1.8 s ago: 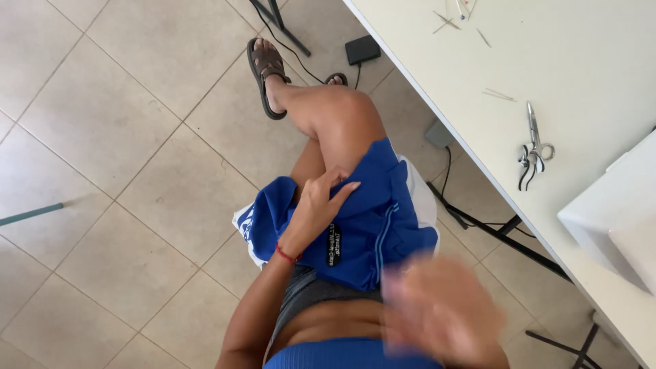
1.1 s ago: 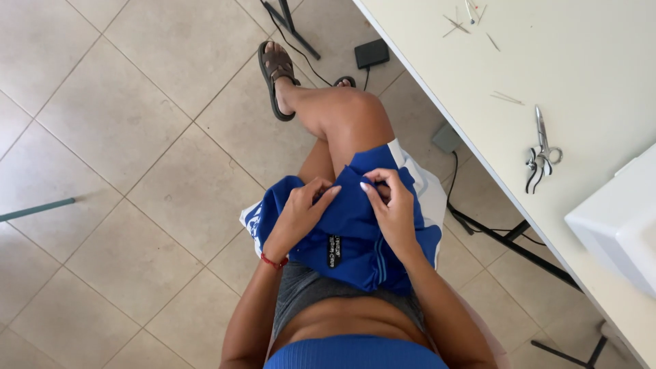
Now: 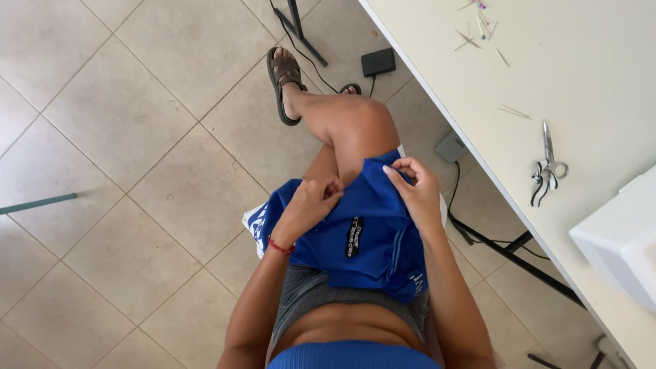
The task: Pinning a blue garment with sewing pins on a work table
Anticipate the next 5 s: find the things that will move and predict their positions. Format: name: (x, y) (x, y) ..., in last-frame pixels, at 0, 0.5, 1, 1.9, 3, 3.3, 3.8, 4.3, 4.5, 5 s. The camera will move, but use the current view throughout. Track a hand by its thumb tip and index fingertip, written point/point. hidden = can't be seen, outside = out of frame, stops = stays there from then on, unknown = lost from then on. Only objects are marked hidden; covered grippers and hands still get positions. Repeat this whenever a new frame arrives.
left hand: (346, 190)/(342, 192) (366, 165)/(366, 161) (370, 167)/(371, 160) (377, 168)/(375, 161) stops

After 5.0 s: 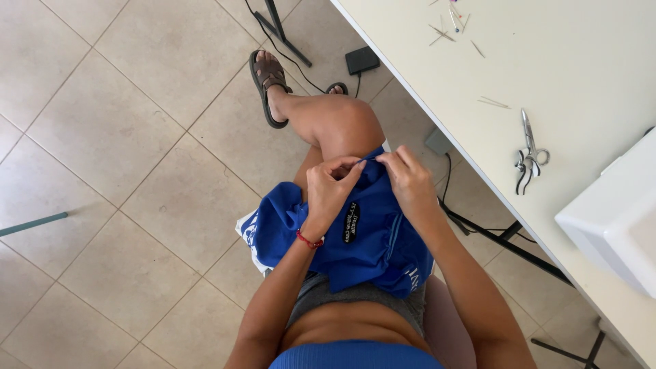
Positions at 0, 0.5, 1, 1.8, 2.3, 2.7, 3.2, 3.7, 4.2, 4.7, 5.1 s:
left hand: (363, 165)/(362, 162) (360, 161)/(362, 157) (365, 161)/(369, 158) (326, 195)/(322, 184) (311, 220)/(307, 203) (312, 217)/(310, 207) (325, 203)/(316, 188) (389, 196)/(386, 173) (393, 197)/(388, 186) (389, 185)/(376, 185) (385, 175)/(372, 171)
right hand: (383, 157)/(380, 162) (383, 157)/(379, 160) (382, 160)/(380, 161) (402, 154)/(403, 151) (412, 147)/(412, 147) (409, 148)/(413, 144) (412, 163)/(417, 160) (418, 174)/(424, 172) (415, 176)/(421, 174) (409, 158)/(414, 158) (407, 153)/(411, 154)

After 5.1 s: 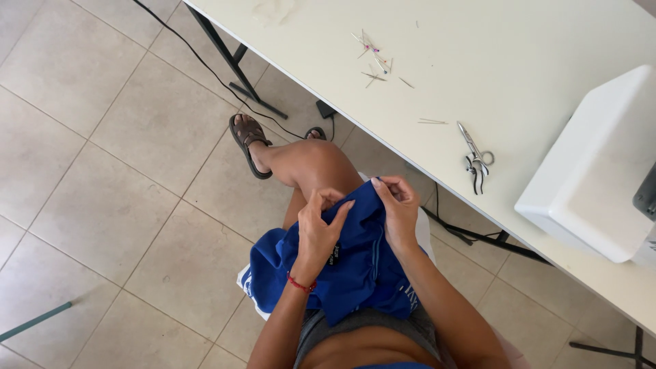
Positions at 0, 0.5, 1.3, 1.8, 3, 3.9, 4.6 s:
sewing pin: (370, 83) (370, 83) (369, 110) (373, 130) (342, 182) (343, 189) (340, 192)
left hand: (352, 200)/(341, 199) (340, 186)/(340, 186) (335, 184)/(336, 184) (333, 185)/(334, 186) (331, 189)/(331, 190) (335, 184)/(336, 182) (327, 185)/(328, 183)
right hand: (371, 177)/(374, 177) (350, 167)/(355, 164) (363, 132)/(362, 109) (369, 134)/(367, 131) (343, 178)/(346, 177) (345, 186)/(351, 188) (340, 190)/(344, 191)

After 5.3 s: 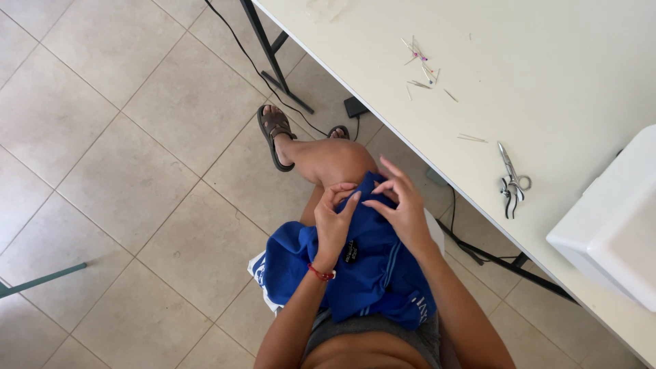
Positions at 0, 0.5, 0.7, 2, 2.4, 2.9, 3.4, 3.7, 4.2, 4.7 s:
left hand: (359, 193)/(353, 184) (364, 220)/(357, 198) (346, 236)/(337, 222) (340, 221)/(328, 217) (338, 236)/(334, 227) (328, 219)/(323, 226) (327, 221)/(325, 218) (333, 221)/(328, 208) (337, 217)/(333, 207) (352, 208)/(343, 199)
right hand: (364, 198)/(374, 190) (388, 213)/(391, 208) (401, 227)/(402, 224) (391, 198)/(397, 193) (402, 203)/(406, 201) (376, 185)/(375, 179) (343, 204)/(341, 203) (344, 206)/(342, 206) (346, 208)/(344, 207) (347, 200)/(348, 196)

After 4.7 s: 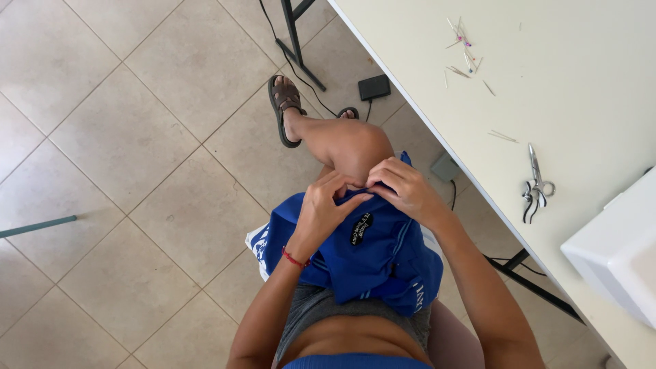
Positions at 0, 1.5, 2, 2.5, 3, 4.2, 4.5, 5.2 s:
sewing pin: (446, 78) (446, 78) (446, 78) (446, 78) (446, 78) (437, 135) (438, 135) (380, 185)
left hand: (370, 194)/(360, 184) (360, 191)/(351, 184) (364, 188)/(357, 182) (358, 190)/(358, 188) (351, 182)/(353, 189) (352, 183)/(354, 187) stops
right hand: (364, 185)/(366, 181) (413, 215)/(426, 207) (397, 177)/(403, 167) (401, 174)/(406, 170) (385, 158)/(392, 153) (437, 130)/(436, 133) (438, 130)/(438, 135) (383, 184)/(385, 185)

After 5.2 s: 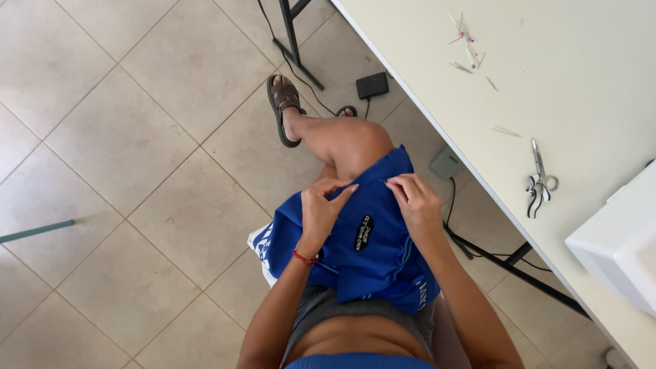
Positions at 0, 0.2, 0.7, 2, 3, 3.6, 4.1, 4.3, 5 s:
sewing pin: (383, 181) (364, 190) (359, 192) (360, 179) (357, 192) (356, 195) stops
left hand: (356, 184)/(353, 181) (355, 183)/(353, 179) (343, 181)/(348, 181) (348, 185)/(349, 182) (356, 187)/(351, 183) stops
right hand: (387, 180)/(390, 181) (371, 190)/(376, 191) (361, 196)/(366, 198) (366, 178)/(365, 178) (363, 194)/(363, 193) (361, 196)/(362, 196) (361, 198)/(363, 199) stops

